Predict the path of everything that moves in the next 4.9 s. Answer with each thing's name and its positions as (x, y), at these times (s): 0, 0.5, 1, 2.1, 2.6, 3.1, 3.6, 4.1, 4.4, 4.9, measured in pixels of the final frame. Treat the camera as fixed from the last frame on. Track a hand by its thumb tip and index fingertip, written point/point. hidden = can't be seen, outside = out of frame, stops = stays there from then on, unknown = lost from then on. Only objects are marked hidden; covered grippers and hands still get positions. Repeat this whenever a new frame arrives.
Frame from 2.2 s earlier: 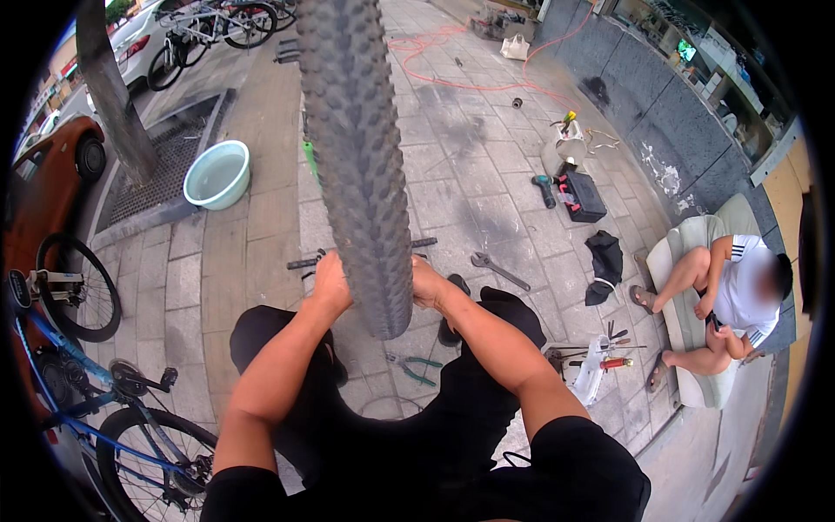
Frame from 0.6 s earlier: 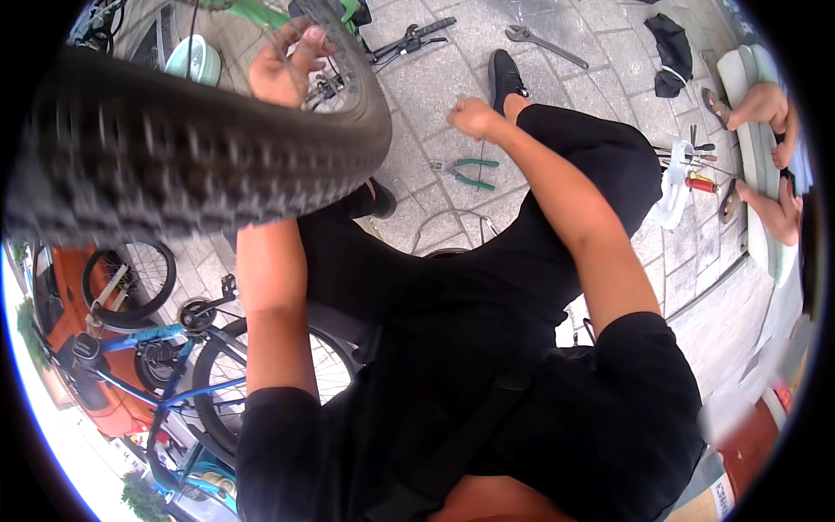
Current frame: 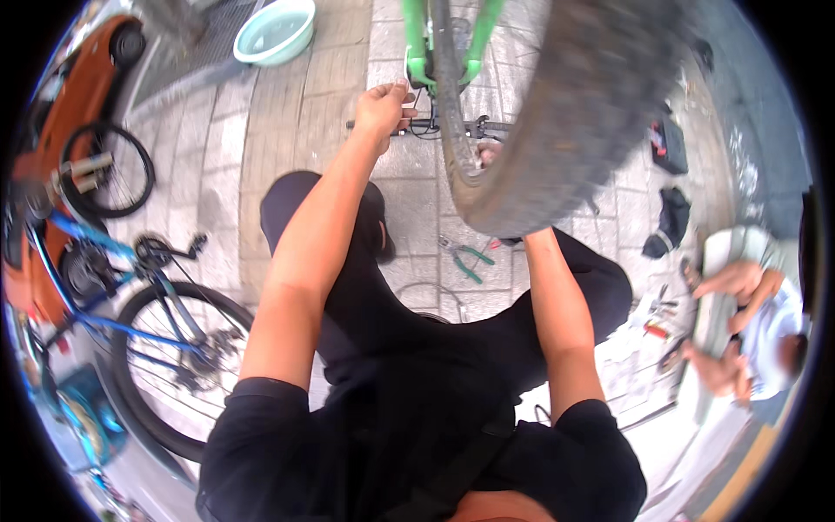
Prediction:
bicycle front wheel with knobby tire: (561, 111) (576, 155) (535, 76) (565, 37) (573, 26) (571, 30) (572, 36) (575, 42) (579, 37) (589, 35)
thin metal rod: hidden hidden (418, 255) hidden (405, 84) (423, 64) (425, 73) stops
left hand: (405, 84)/(410, 90) (421, 251)/(415, 255) (415, 257)/(414, 262) (375, 73)/(388, 57) (393, 91)/(398, 90) (411, 68)/(407, 68) (415, 73)/(409, 72) stops
right hand: (490, 158)/(482, 152) (477, 129)/(474, 120) (476, 145)/(473, 142) (498, 137)/(480, 142) (564, 100)/(520, 100) (620, 10)/(534, 31) (616, 19)/(532, 45) (600, 30)/(528, 67) (599, 48)/(533, 77) (636, 68)/(578, 74)

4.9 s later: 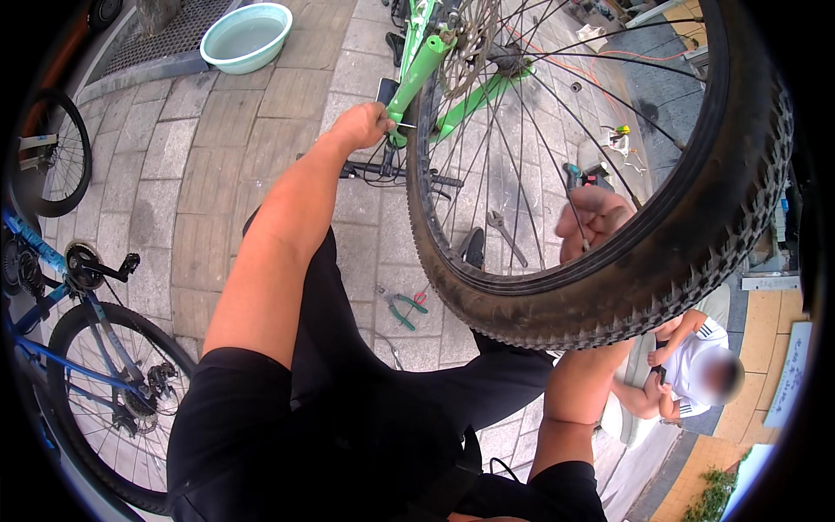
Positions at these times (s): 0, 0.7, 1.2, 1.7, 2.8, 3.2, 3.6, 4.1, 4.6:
right hand: (632, 208)/(576, 191) (639, 343)/(661, 294) (508, 350)/(531, 315) (448, 330)/(459, 309) (432, 310)/(444, 295) (435, 315)/(447, 296) (445, 312)/(452, 296) (445, 313)/(453, 295) (460, 342)/(474, 316)

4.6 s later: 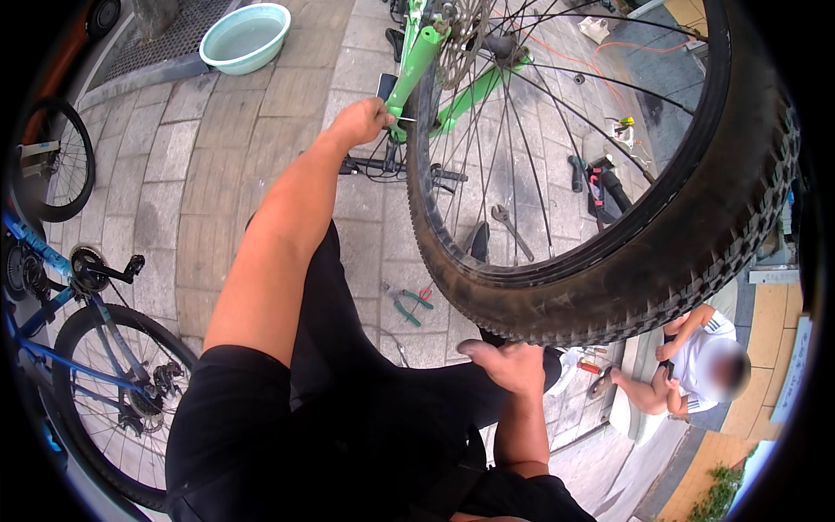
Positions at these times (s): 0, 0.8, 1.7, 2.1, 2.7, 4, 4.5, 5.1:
right hand: (463, 337)/(477, 310) (440, 292)/(448, 276) (444, 312)/(466, 276) (447, 327)/(499, 263) (448, 316)/(456, 298) (441, 306)/(450, 290) (442, 311)/(453, 287) (449, 314)/(456, 301)

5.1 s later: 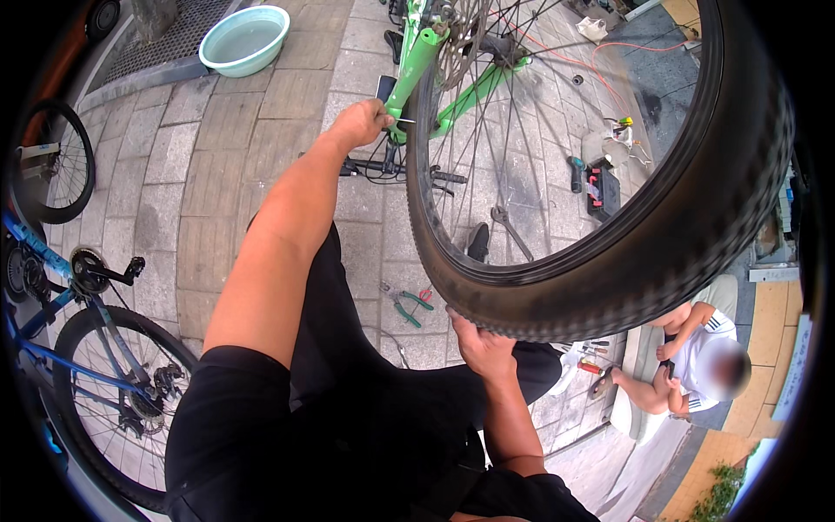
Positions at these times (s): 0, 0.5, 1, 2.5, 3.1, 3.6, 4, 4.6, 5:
bicycle front wheel with knobby tire: (594, 157) (593, 156) (594, 155) (595, 147) (594, 145) (591, 145) (587, 149) (577, 163) (582, 169)
thin metal rod: (402, 120) (401, 120) (400, 119) (401, 120) (401, 119) (400, 119) (402, 119) (400, 134) (383, 169)
left hand: (390, 119)/(380, 117) (390, 120)/(380, 118) (391, 119)/(379, 119) (393, 119)/(381, 119) (392, 120)/(381, 120) (393, 119)/(381, 118) (393, 118)/(381, 118) (392, 137)/(380, 136) (408, 166)/(402, 160)
right hand: (449, 313)/(456, 301) (432, 304)/(440, 287) (433, 313)/(444, 293) (439, 260)/(446, 247) (431, 250)/(440, 221) (445, 279)/(452, 256) (466, 321)/(478, 298) (616, 337)/(602, 269) (634, 324)/(647, 225)

